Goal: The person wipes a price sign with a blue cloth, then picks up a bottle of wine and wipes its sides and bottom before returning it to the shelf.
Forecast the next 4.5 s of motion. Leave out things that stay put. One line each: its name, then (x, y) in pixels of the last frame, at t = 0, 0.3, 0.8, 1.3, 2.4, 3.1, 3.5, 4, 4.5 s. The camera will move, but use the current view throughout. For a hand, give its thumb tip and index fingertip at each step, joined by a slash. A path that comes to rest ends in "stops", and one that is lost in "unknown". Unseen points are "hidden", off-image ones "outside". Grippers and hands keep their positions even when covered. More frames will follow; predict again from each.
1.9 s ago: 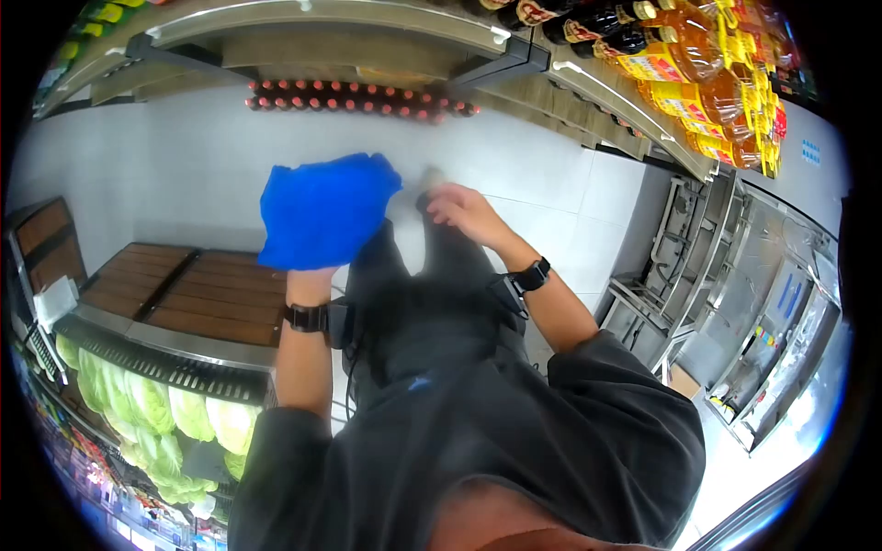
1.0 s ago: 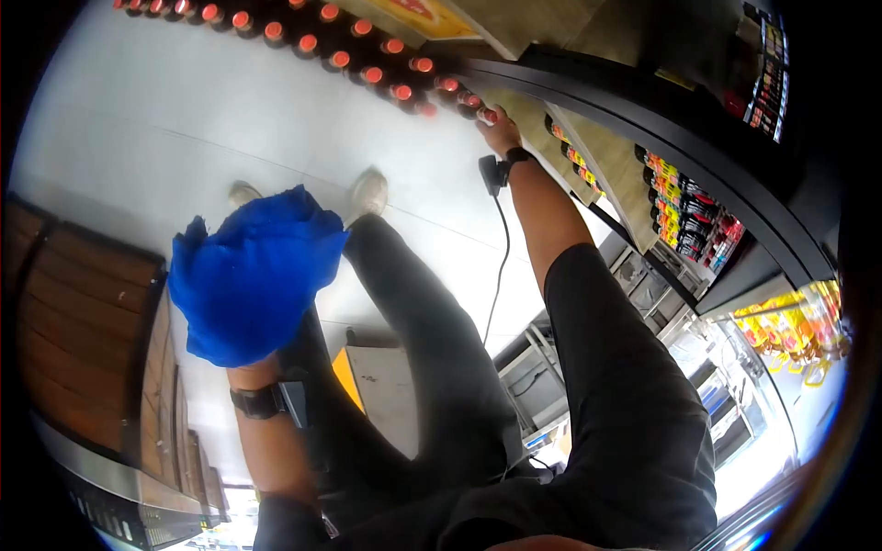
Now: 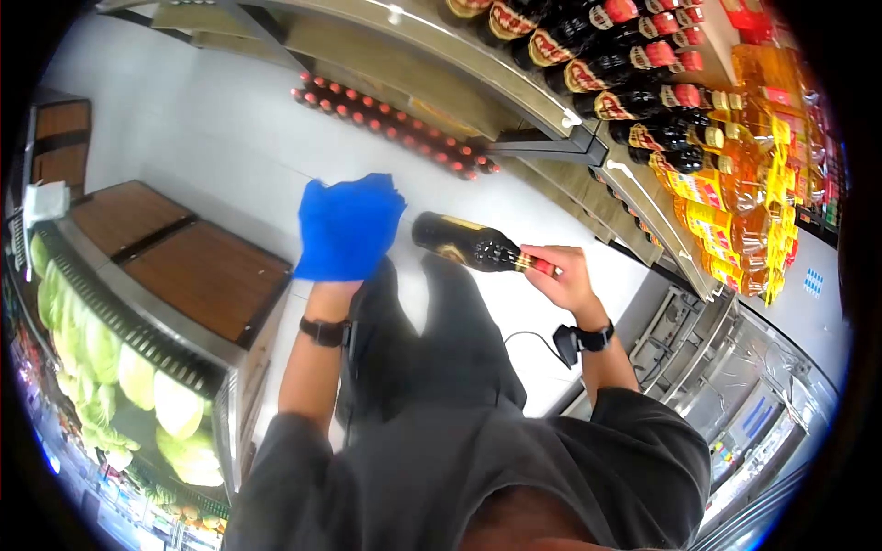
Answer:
blue cloth: (347, 227) (301, 312) hidden hidden hidden (824, 375) (794, 397) (779, 388) (799, 414)
dark wine bottle with red cap: (475, 247) (483, 396) (486, 456) (744, 443) (805, 345) (830, 310) (830, 340) (814, 325) (817, 330)
left hand: (329, 192)/(368, 184) (416, 362)/(406, 268) unknown
right hand: (530, 270)/(524, 249) (564, 413)/(585, 377) (748, 479)/(709, 496) unknown

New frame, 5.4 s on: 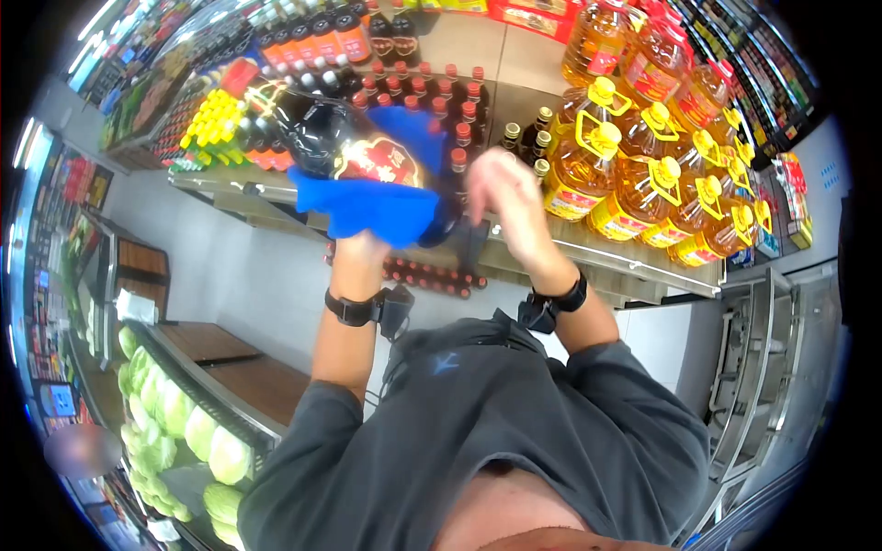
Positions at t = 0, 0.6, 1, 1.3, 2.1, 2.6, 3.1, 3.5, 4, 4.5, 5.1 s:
blue cloth: (372, 200) (357, 227) (355, 245) (340, 238) (311, 267) (322, 262) (321, 278) (309, 306) (313, 290) (321, 236) (323, 204)
dark wine bottle with red cap: (356, 154) (345, 186) (351, 201) (363, 207) (344, 227) (349, 231) (349, 234) (333, 251) (330, 235) (368, 229) (382, 234)
left hand: (338, 194)/(378, 185) (345, 222)/(373, 197) (341, 238)/(364, 190) (318, 268)/(358, 200) (321, 257)/(340, 159) (313, 269)/(344, 225) (318, 272)/(319, 203) (352, 282)/(318, 159) (317, 243)/(329, 149) (275, 250)/(346, 159) (302, 190)/(324, 169)
right hand: (479, 176)/(467, 167) (417, 245)/(456, 169) (423, 266)/(452, 184) (440, 256)/(454, 265) (483, 241)/(410, 229) (419, 287)/(437, 217) (435, 268)/(435, 264) (434, 314)/(426, 209) (475, 258)/(413, 218) (475, 282)/(418, 242) (427, 289)/(421, 220)

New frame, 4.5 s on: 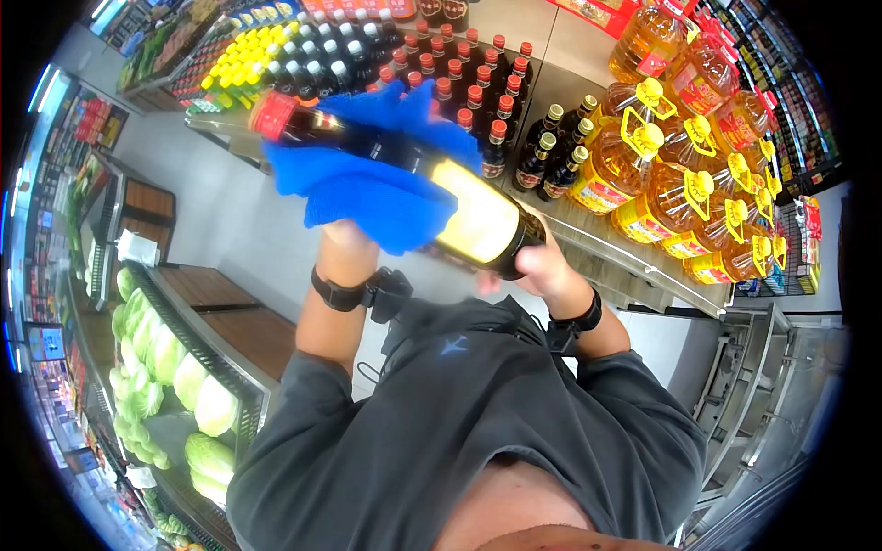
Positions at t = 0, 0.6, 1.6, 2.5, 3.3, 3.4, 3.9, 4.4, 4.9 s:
blue cloth: (369, 186) (360, 153) (171, 200) (169, 203) (156, 198) (161, 197) (161, 212) (181, 199) (173, 195)
dark wine bottle with red cap: (420, 186) (422, 195) (213, 195) (200, 204) (190, 197) (186, 200) (196, 193) (205, 200) (212, 203)
left hand: (315, 194)/(407, 105) (340, 134)/(365, 117) (174, 191)/(201, 135) (155, 208)/(183, 178) (142, 197)/(171, 156) (148, 196)/(172, 156) (150, 190)/(175, 159) (169, 197)/(186, 172) (159, 178)/(177, 152)
right hand: (525, 262)/(462, 209) (462, 261)/(463, 186) (288, 219)/(257, 204) (228, 243)/(257, 165) (233, 236)/(243, 175) (228, 243)/(216, 189) (238, 240)/(240, 184) (236, 246)/(235, 190) (264, 220)/(273, 190)

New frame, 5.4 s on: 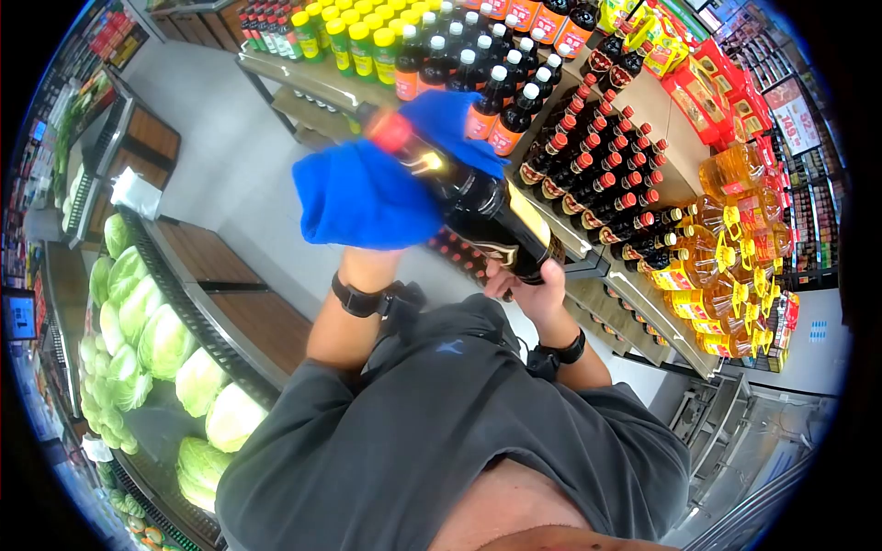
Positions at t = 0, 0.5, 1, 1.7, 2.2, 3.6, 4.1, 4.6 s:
blue cloth: (375, 190) (409, 162) (392, 171) (448, 212) (481, 210) (636, 181) (606, 187) (536, 184)
dark wine bottle with red cap: (475, 204) (470, 222) (461, 211) (485, 189) (521, 215) (668, 194) (739, 131) (679, 97)
left hand: (387, 133)/(430, 105) (359, 141)/(422, 115) (353, 133)/(443, 101) (462, 206)/(498, 157) (493, 157)/(564, 192) (655, 149)/(670, 194) (623, 166)/(616, 181) (524, 141)/(537, 155)
right hand: (549, 264)/(505, 237) (484, 280)/(541, 232) (536, 235)/(469, 256) (539, 225)/(457, 290) (607, 154)/(565, 149) (698, 122)/(688, 139) (752, 97)/(749, 98) (690, 74)/(694, 71)

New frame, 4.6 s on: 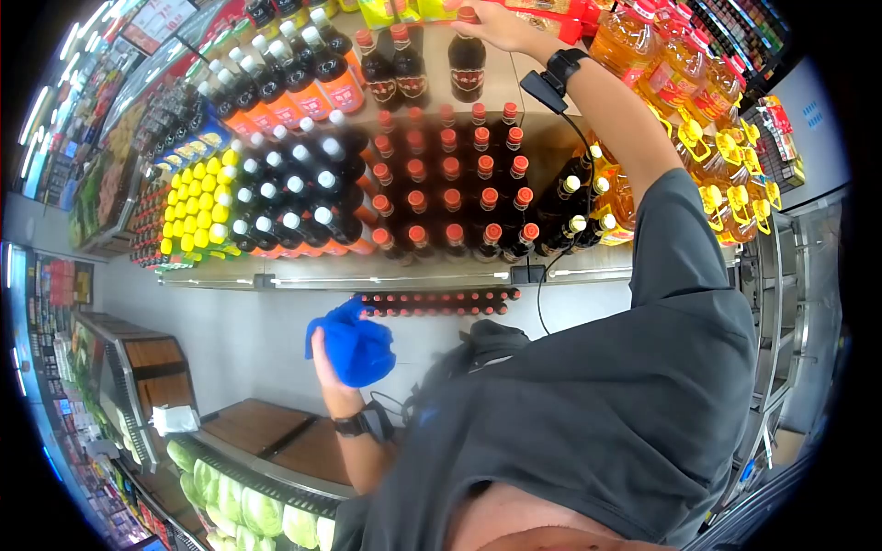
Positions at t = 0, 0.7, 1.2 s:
dark wine bottle with red cap: (467, 62) (446, 67) (443, 70)
right hand: (453, 23)/(461, 10) (433, 38)/(441, 28) (445, 86)/(446, 62)

